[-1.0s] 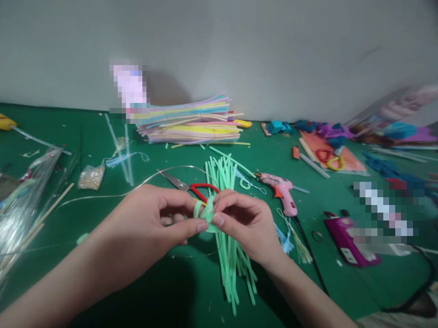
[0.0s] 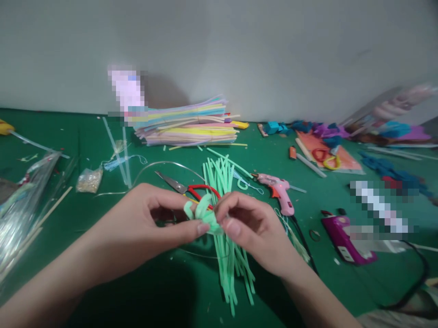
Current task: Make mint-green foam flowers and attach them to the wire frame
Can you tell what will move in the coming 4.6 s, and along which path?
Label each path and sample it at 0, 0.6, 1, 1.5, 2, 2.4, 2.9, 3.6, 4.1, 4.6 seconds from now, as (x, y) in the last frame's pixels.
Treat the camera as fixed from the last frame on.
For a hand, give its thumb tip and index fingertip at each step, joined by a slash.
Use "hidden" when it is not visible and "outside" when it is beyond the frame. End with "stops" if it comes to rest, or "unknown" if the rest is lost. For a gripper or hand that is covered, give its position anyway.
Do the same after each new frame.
mint-green foam flower on thin wire: (205, 214) (204, 224) (205, 226) (203, 226) (200, 232) (200, 230) (200, 221) (201, 223) (198, 220) (199, 215)
left hand: (212, 222)/(199, 237) (197, 241)/(187, 245) (204, 240)/(190, 244) (207, 238)/(188, 245) (211, 231)/(189, 245) (205, 233)/(191, 243) (199, 214)/(183, 235) (206, 219)/(194, 236) (205, 215)/(187, 237) (199, 214)/(195, 225)
right hand: (217, 220)/(218, 223) (213, 209)/(212, 208) (211, 220)/(210, 214) (216, 219)/(219, 220) (223, 227)/(219, 238) (213, 223)/(212, 225) (214, 221)/(211, 225) (214, 216)/(211, 214) (208, 222)/(210, 215) (205, 214)/(206, 216)

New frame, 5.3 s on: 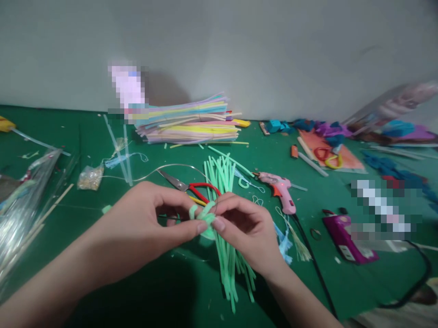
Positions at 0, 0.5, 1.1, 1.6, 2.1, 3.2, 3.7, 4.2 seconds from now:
mint-green foam flower on thin wire: (205, 220) (204, 215) (208, 213) (210, 222) (208, 220) (208, 207) (244, 190) (232, 181)
pink hot glue gun: (279, 185) (279, 185) (279, 185) (279, 185) hidden (326, 176) (306, 178) hidden
mint-green foam strip: (231, 159) (231, 159) (231, 159) (231, 159) (231, 159) (248, 166) (257, 168) hidden
left hand: (206, 220)/(199, 232) (205, 219)/(195, 235) (211, 219)/(199, 210) (214, 219)/(200, 222) (210, 218)/(195, 227) (214, 204)/(201, 209) (253, 195)/(237, 193) (240, 184)/(228, 184)
right hand: (211, 221)/(212, 217) (210, 218)/(214, 218) (213, 213)/(213, 217) (259, 185)/(244, 187) unknown

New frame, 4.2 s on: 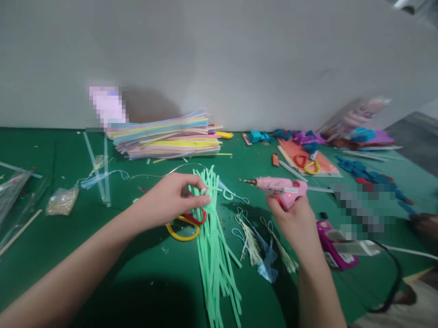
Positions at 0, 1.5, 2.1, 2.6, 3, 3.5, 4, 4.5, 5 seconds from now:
mint-green foam flower on thin wire: (208, 199) (184, 228) (186, 230) (186, 230) (186, 232) (186, 229) (191, 246) (194, 263) (192, 258)
pink hot glue gun: hidden (253, 206) (256, 204) (254, 205) (252, 206) (252, 207) (262, 189) (257, 193) (257, 193)
left hand: (214, 202)/(205, 202) (189, 235)/(178, 229) (191, 233)/(178, 230) (192, 231)/(178, 232) (193, 232)/(180, 233) (193, 232)/(180, 230) (197, 248)/(183, 237) (195, 273)/(183, 244) (187, 268)/(181, 246)

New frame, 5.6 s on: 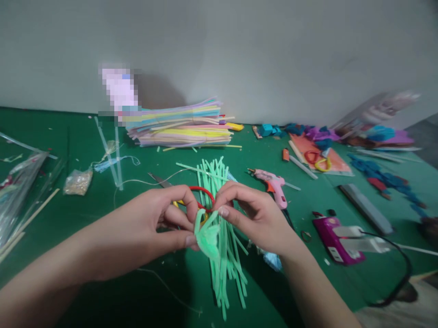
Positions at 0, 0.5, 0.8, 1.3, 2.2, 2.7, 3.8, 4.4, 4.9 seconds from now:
mint-green foam flower on thin wire: (208, 234) (208, 241) (201, 234) (196, 234) (207, 224) (208, 227) (208, 221) (222, 256) (216, 250)
right hand: (217, 210)/(216, 213) (225, 218)/(219, 218) (223, 218)/(217, 218) (227, 222)/(216, 219) (225, 213)/(218, 215) (211, 230)/(212, 217) (212, 222)/(214, 215) (216, 244)/(210, 230) (221, 237)/(219, 232)

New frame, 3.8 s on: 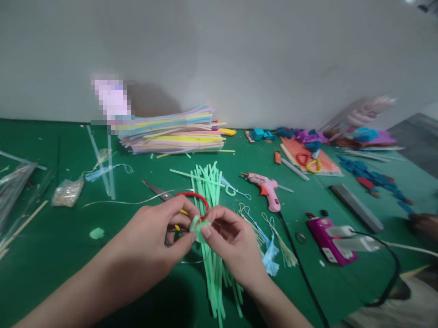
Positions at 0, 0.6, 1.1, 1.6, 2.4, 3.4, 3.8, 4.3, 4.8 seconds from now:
mint-green foam flower on thin wire: (200, 229) (212, 265) (207, 259) (202, 264) (202, 273) (196, 274) (194, 254) (194, 240) (195, 229)
left hand: (199, 232)/(199, 223) (208, 268)/(193, 233) (202, 260)/(197, 239) (210, 249)/(202, 266) (210, 260)/(199, 268) (201, 260)/(189, 255) (198, 245)/(195, 236) (196, 236)/(187, 251) (196, 226)/(192, 238)
right hand: (203, 230)/(206, 223) (205, 253)/(199, 239) (211, 245)/(209, 240) (212, 251)/(209, 246) (218, 247)/(210, 245) (208, 251)/(205, 245) (204, 230)/(205, 233) (205, 224)/(205, 229) (207, 216)/(205, 221)

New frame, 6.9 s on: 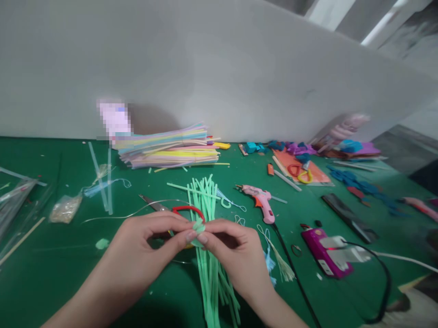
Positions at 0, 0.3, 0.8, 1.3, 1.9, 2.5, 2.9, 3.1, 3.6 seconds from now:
left hand: (199, 231)/(198, 239) (193, 223)/(191, 223) (191, 230)/(195, 231) (190, 230)/(193, 229) (190, 230)/(194, 232) (194, 232)/(197, 232) (193, 231)/(195, 236) stops
right hand: (195, 238)/(197, 232) (193, 242)/(196, 233) (191, 244)/(194, 235) (190, 244)/(194, 236) (190, 244)/(194, 236) (188, 247)/(201, 232) (195, 238)/(200, 230) stops

